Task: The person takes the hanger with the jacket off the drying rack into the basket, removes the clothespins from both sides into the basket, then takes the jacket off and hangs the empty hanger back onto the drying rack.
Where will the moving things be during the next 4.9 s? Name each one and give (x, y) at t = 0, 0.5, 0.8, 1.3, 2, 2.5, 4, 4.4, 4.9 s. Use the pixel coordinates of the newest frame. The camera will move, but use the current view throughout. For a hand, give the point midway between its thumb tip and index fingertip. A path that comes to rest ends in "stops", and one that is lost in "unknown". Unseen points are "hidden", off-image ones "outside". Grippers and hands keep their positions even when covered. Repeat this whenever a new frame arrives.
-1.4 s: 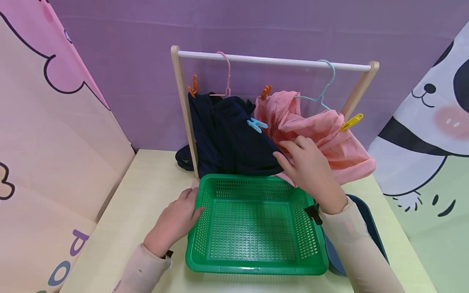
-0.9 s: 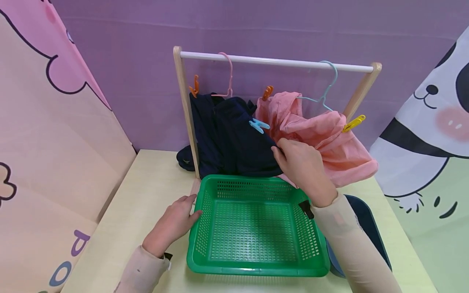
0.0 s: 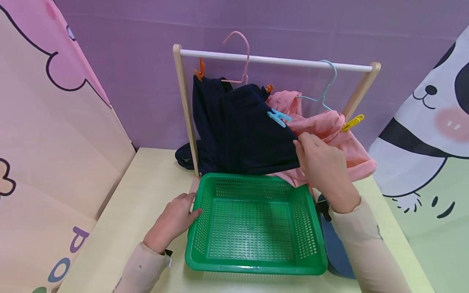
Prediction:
navy blue jacket: (240, 132) (254, 137) (260, 145) (260, 153) (252, 169) (247, 177) (246, 182) stops
pink hanger: (245, 78) (271, 90) (286, 102) (287, 125) (278, 162) (268, 186) (264, 193) stops
light blue clothespin: (278, 117) (311, 133) (326, 145) (330, 161) (318, 184) (305, 203) (301, 206) (300, 206) (305, 203)
orange clothespin: (201, 70) (212, 77) (219, 82) (213, 101) (202, 159) (202, 191) (201, 199) stops
left hand: (194, 201) (194, 201) (191, 188) (180, 134) (188, 167) (189, 199) (189, 207) stops
right hand: (290, 147) (322, 159) (335, 169) (338, 180) (325, 194) (313, 212) (302, 207) (302, 207) (309, 205)

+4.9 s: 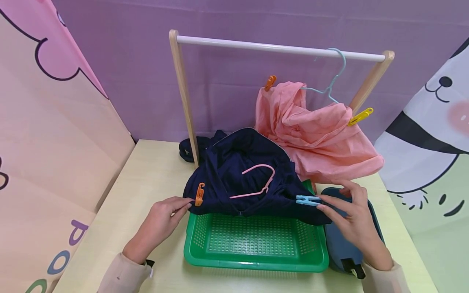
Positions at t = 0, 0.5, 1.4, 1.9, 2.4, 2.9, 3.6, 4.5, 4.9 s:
light blue clothespin: (308, 200) (337, 198) (350, 209) (331, 225) stops
right hand: (312, 202) (335, 203) (338, 208) (337, 207) (329, 206) (291, 207) (213, 196) (192, 196) (192, 196)

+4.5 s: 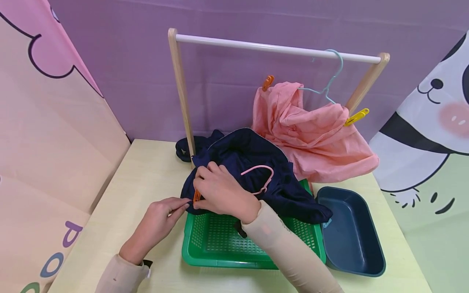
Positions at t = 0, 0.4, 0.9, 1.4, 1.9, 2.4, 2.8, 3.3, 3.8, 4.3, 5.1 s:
orange clothespin: (197, 196) (196, 198) (198, 202) (223, 216) (285, 210) (346, 213) (345, 211) (339, 223) stops
right hand: (190, 196) (190, 196) (193, 202) (218, 217) (279, 214) (335, 216) (333, 213) (331, 209) (311, 209) (303, 209) (301, 210)

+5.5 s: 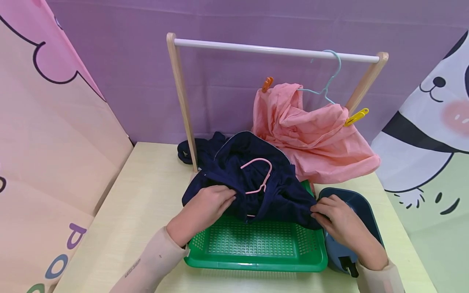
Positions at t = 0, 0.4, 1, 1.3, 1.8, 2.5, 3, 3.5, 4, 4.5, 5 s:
navy blue jacket: (247, 179) (249, 178) (250, 179) (249, 178) (247, 178) (250, 178) (255, 177) (257, 176) (253, 181) stops
pink hanger: (262, 186) (262, 187) (263, 187) (263, 188) (262, 189) (247, 185) (235, 180) (227, 175) (234, 182) (234, 181) (229, 180)
left hand: (230, 197) (237, 195) (240, 195) (240, 196) (238, 197) (225, 193) (215, 189) (210, 187) (213, 192) (212, 191) (209, 190)
right hand: (303, 212) (302, 212) (302, 212) (289, 203) (279, 203) (305, 207) (324, 208) (323, 211) (311, 201) (303, 207) (320, 206)

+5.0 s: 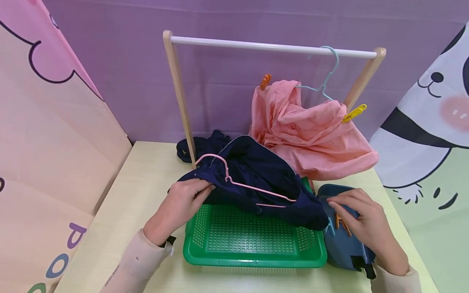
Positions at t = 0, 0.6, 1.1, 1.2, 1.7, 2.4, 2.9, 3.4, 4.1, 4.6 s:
navy blue jacket: (251, 181) (251, 181) (247, 184) (246, 184) (247, 187) (247, 188) (239, 189) (240, 190) stops
pink hanger: (228, 178) (225, 176) (217, 169) (218, 169) (227, 173) (233, 175) (238, 178) (247, 179) (307, 168) (299, 135)
left hand: (209, 188) (206, 186) (202, 182) (203, 182) (207, 185) (211, 186) (215, 187) (214, 191) (202, 198) (199, 202)
right hand: (319, 202) (318, 206) (321, 209) (316, 211) (298, 216) (279, 197) (246, 185) (254, 183) (314, 175) (304, 142)

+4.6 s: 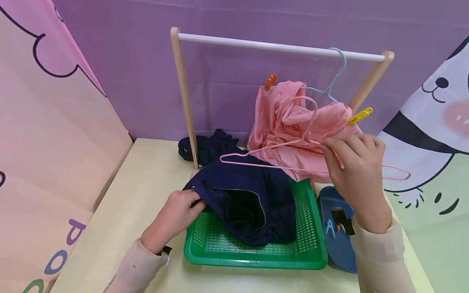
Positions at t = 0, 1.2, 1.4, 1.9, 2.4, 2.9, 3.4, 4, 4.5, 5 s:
navy blue jacket: (245, 192) (240, 191) (240, 191) (240, 192) (240, 192) (241, 193) (242, 195) (246, 192) (255, 191) (255, 193)
pink hanger: (306, 137) (219, 64) (213, 71) (210, 76) (204, 77) stops
left hand: (201, 202) (198, 205) (198, 206) (198, 205) (200, 206) (201, 208) (207, 216) (237, 237) (268, 236) (264, 236)
right hand: (311, 143) (228, 76) (220, 83) (213, 93) (226, 106) (266, 153) (293, 193) (303, 206) stops

